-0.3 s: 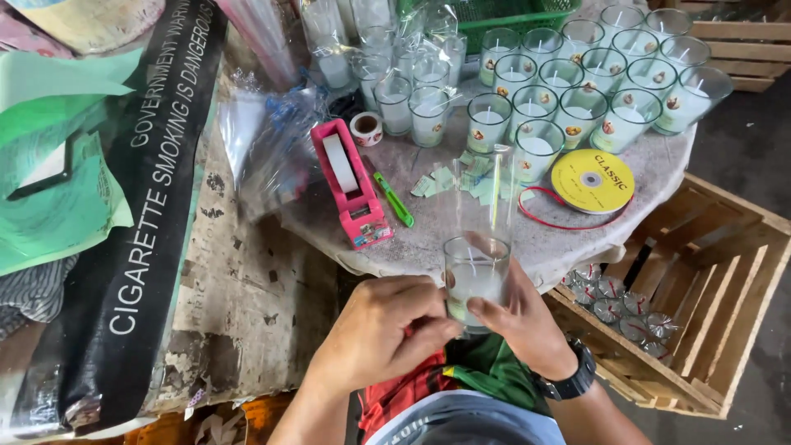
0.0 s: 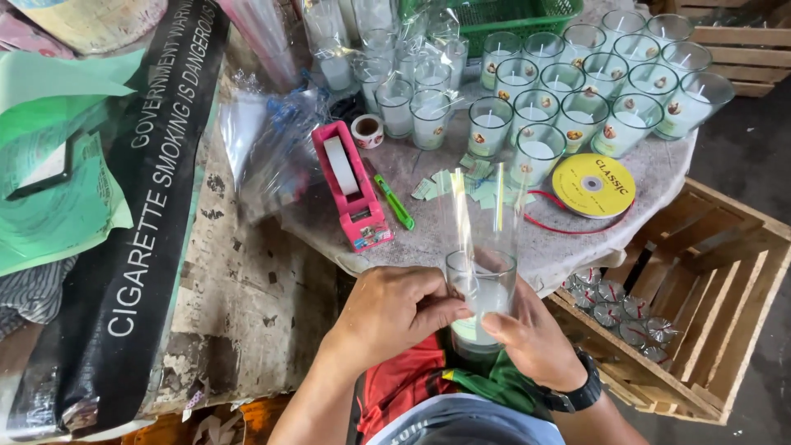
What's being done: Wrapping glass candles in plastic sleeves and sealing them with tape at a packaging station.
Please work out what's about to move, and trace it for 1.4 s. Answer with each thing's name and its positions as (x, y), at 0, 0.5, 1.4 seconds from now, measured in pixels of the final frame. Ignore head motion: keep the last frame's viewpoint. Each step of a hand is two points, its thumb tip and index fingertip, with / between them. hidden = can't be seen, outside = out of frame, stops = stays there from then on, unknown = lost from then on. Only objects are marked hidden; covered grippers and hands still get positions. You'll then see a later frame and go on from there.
glass candle in clear plastic sleeve: (481, 302) (511, 302) (500, 284)
left hand: (468, 306)/(434, 305) (440, 272)/(425, 274) (502, 302)/(477, 261)
right hand: (483, 315)/(468, 247) (530, 298)/(462, 288) (536, 266)/(501, 253)

